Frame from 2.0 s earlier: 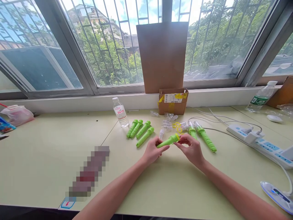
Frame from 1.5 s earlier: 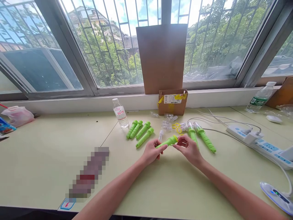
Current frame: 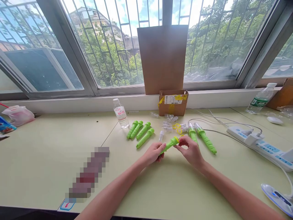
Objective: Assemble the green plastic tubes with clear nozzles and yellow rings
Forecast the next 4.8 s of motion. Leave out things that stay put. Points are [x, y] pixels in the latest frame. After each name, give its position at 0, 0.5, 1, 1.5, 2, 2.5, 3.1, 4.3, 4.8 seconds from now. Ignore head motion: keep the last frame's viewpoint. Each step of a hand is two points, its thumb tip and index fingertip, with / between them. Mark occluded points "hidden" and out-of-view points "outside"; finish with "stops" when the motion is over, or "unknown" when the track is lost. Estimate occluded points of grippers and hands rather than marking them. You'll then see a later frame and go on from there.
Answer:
left hand: [167, 143]/[164, 152] [171, 149]/[165, 149] [169, 147]/[165, 150] [168, 145]/[167, 151] [172, 149]/[167, 150] [171, 148]/[165, 151] [171, 148]/[164, 150] [169, 145]/[164, 153] [171, 149]/[165, 150]

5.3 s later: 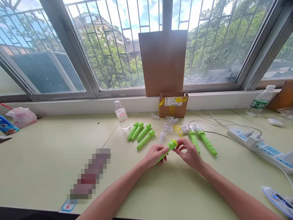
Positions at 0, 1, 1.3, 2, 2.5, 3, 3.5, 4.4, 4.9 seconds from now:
left hand: [170, 148]/[167, 156] [169, 150]/[165, 151] [166, 156]/[166, 150] [168, 153]/[165, 149] [169, 152]/[164, 151] [169, 151]/[167, 151] [170, 150]/[166, 152] [170, 147]/[164, 149] [168, 144]/[163, 151]

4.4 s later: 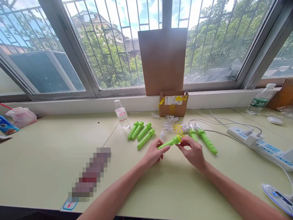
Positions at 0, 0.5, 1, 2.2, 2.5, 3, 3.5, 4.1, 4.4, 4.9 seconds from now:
left hand: [171, 146]/[165, 147] [168, 143]/[163, 150] [172, 148]/[164, 148] [168, 143]/[164, 151] [170, 147]/[163, 151] [168, 145]/[164, 152] [168, 145]/[166, 153] stops

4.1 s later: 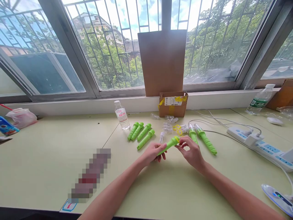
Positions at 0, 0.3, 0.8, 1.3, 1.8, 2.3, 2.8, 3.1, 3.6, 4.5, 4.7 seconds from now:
left hand: [167, 144]/[167, 154] [170, 148]/[166, 153] [169, 146]/[166, 154] [171, 149]/[165, 151] [169, 147]/[166, 153] [172, 151]/[166, 151] [171, 149]/[166, 152] [170, 148]/[167, 154] [173, 152]/[165, 151] [170, 147]/[169, 156] [170, 147]/[169, 156]

